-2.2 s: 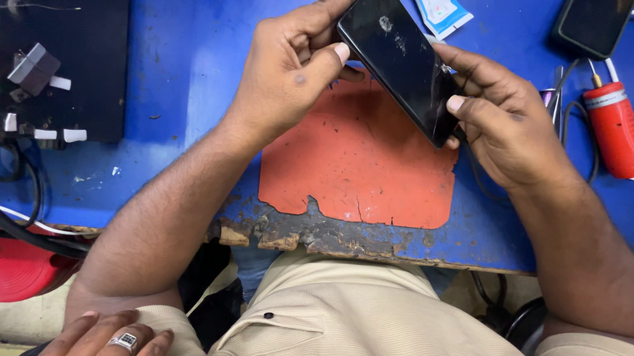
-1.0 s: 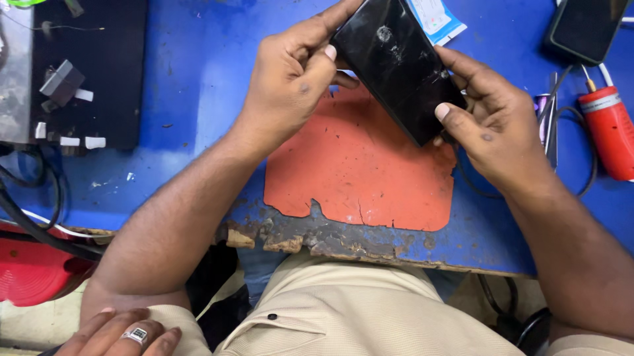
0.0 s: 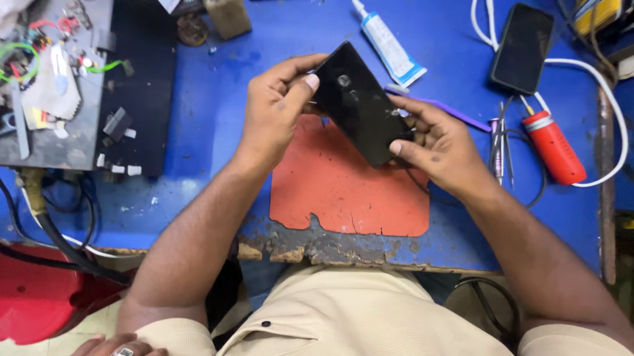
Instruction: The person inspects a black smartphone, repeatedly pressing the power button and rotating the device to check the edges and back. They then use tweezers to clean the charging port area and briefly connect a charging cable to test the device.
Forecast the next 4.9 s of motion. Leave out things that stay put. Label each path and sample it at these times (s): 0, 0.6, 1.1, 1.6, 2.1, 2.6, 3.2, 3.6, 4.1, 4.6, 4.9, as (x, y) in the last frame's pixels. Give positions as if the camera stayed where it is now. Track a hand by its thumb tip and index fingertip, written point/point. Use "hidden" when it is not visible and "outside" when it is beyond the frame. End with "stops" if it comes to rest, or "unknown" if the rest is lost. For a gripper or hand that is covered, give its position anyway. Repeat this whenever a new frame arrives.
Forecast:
black smartphone: (361, 104) (345, 99) (346, 103) (336, 107) (330, 115) (340, 107) (346, 111) stops
black charging cable: (436, 198) (547, 198) (527, 197) (528, 194) (527, 196) (498, 192) (496, 179) stops
left hand: (313, 78)/(328, 56) (317, 86)/(323, 65) (292, 86)/(296, 38) (261, 65)/(310, 47) (265, 65)/(303, 46) (325, 90)/(312, 55) (330, 93)/(334, 70) stops
right hand: (397, 147)/(393, 104) (387, 151)/(394, 149) (404, 137)/(407, 131) (391, 144)/(395, 134) (380, 167)/(388, 152) (363, 173)/(370, 174) (365, 163)/(373, 169) (368, 156)/(374, 161) stops

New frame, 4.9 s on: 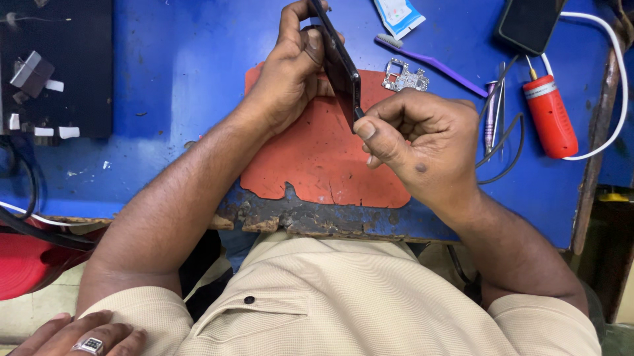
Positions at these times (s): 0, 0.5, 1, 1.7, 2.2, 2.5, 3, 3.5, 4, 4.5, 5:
black smartphone: (339, 61) (339, 62) (339, 62) (340, 64) (341, 62) (340, 62) (341, 63) (347, 76) (338, 66) (342, 66) (339, 61)
left hand: (316, 32)/(321, 6) (318, 32)/(321, 7) (317, 31)/(322, 9) (321, 33)/(322, 9) (319, 33)/(324, 7) (320, 32)/(324, 9) (320, 33)/(321, 6) (340, 67)/(316, 4) (337, 74)/(314, 5) (342, 86)/outside (346, 87)/(319, 10)
right hand: (362, 124)/(366, 128) (362, 123)/(367, 127) (362, 125)/(367, 128) (363, 124)/(369, 130) (364, 124)/(370, 129) (365, 125)/(370, 129) (364, 126)/(372, 130) (347, 123)/(354, 106) (346, 111)/(356, 100) (348, 111)/(355, 75) (348, 113)/(355, 71)

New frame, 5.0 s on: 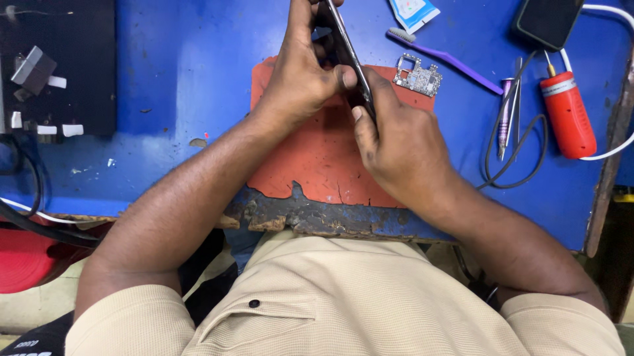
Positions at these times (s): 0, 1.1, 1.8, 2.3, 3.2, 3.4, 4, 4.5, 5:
black smartphone: (349, 54) (352, 64) (368, 66) (366, 66) (365, 55) (339, 59) (370, 61) stops
left hand: (356, 83)/outside (337, 48)/(339, 1) (348, 48)/(347, 15) (346, 52)/(345, 13) (335, 33)/(328, 9) (330, 21)/(321, 1) (367, 71)/(351, 33) (366, 64)/(351, 38) (367, 61)/(350, 43)
right hand: (357, 110)/(365, 65) (360, 136)/(368, 68) (380, 99)/(380, 52) (377, 99)/(380, 58) (400, 96)/(406, 31) (341, 149)/(362, 55) (368, 108)/(364, 71) (371, 92)/(362, 81) (376, 96)/(363, 81)

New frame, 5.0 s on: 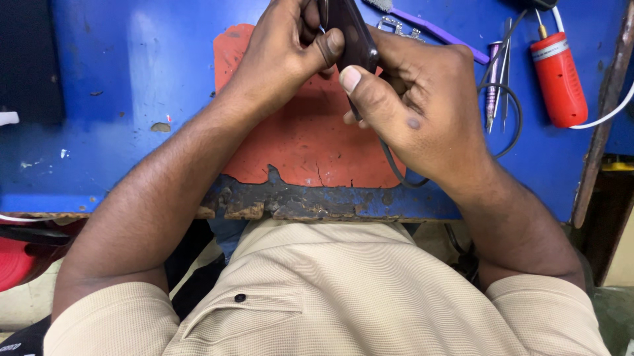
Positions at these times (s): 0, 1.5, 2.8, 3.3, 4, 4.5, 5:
black smartphone: (350, 34) (343, 42) (336, 46) (335, 45) (337, 38) (332, 54) (325, 56)
left hand: (348, 35)/(328, 15) (326, 42)/(317, 6) (326, 39)/(316, 10) (325, 36)/(314, 5) (317, 37)/outside (309, 47)/(309, 21) (321, 68)/(319, 36)
right hand: (357, 73)/(343, 56) (354, 73)/(359, 41) (362, 60)/(357, 39) (363, 57)/(358, 34) (365, 70)/(372, 36) (363, 71)/(370, 36) (329, 69)/(337, 41)

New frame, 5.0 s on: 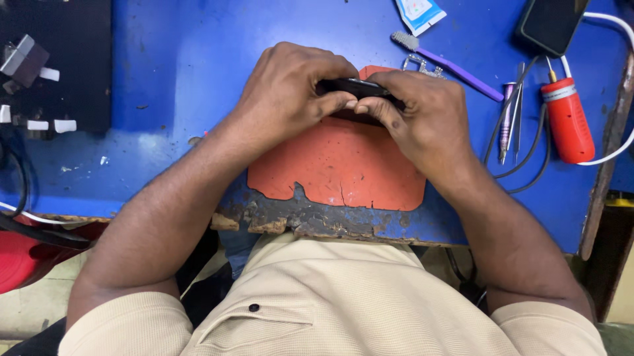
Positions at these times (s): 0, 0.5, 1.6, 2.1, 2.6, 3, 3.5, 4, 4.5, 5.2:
black smartphone: (357, 91) (364, 91) (347, 66) (334, 44) (335, 46) (338, 46) stops
black charging cable: (540, 173) (540, 173) (568, 171) (570, 168) (564, 171) (565, 170) (563, 170) (566, 170) (572, 167) (578, 167)
left hand: (353, 101)/(353, 74) (343, 85)/(352, 56) outside/(316, 6) outside outside outside outside outside outside outside
right hand: (360, 102)/(369, 79) (400, 106)/(404, 65) (399, 111)/(407, 93) (437, 69)/(428, 58) (416, 82)/(421, 74) (415, 82)/(424, 76) (415, 80)/(428, 76) (417, 79)/(425, 82) (414, 83)/(427, 84) (418, 87)/(434, 85)

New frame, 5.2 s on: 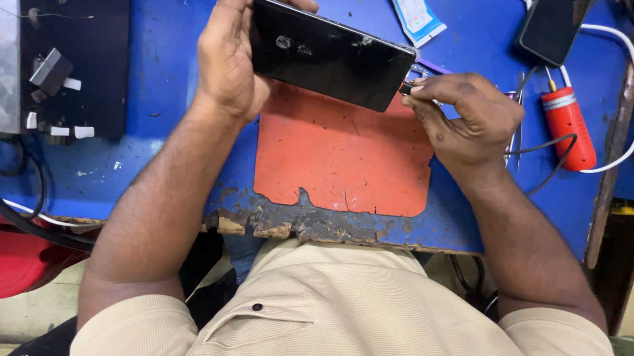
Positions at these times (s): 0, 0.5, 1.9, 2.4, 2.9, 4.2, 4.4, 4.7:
black smartphone: (332, 55) (319, 55) (311, 101) (308, 134) stops
black charging cable: (561, 163) (553, 162) (559, 163) (593, 220) stops
light blue smartphone: hidden hidden hidden hidden hidden (381, 26) outside outside
translucent phone case: hidden hidden hidden hidden hidden (317, 47) (330, 34) (286, 34)
left hand: outside outside/(299, 1) outside/(315, 25) outside outside outside outside (375, 100)/outside
right hand: (409, 94)/(424, 91) (413, 87)/(424, 83) (403, 102)/(410, 88) unknown

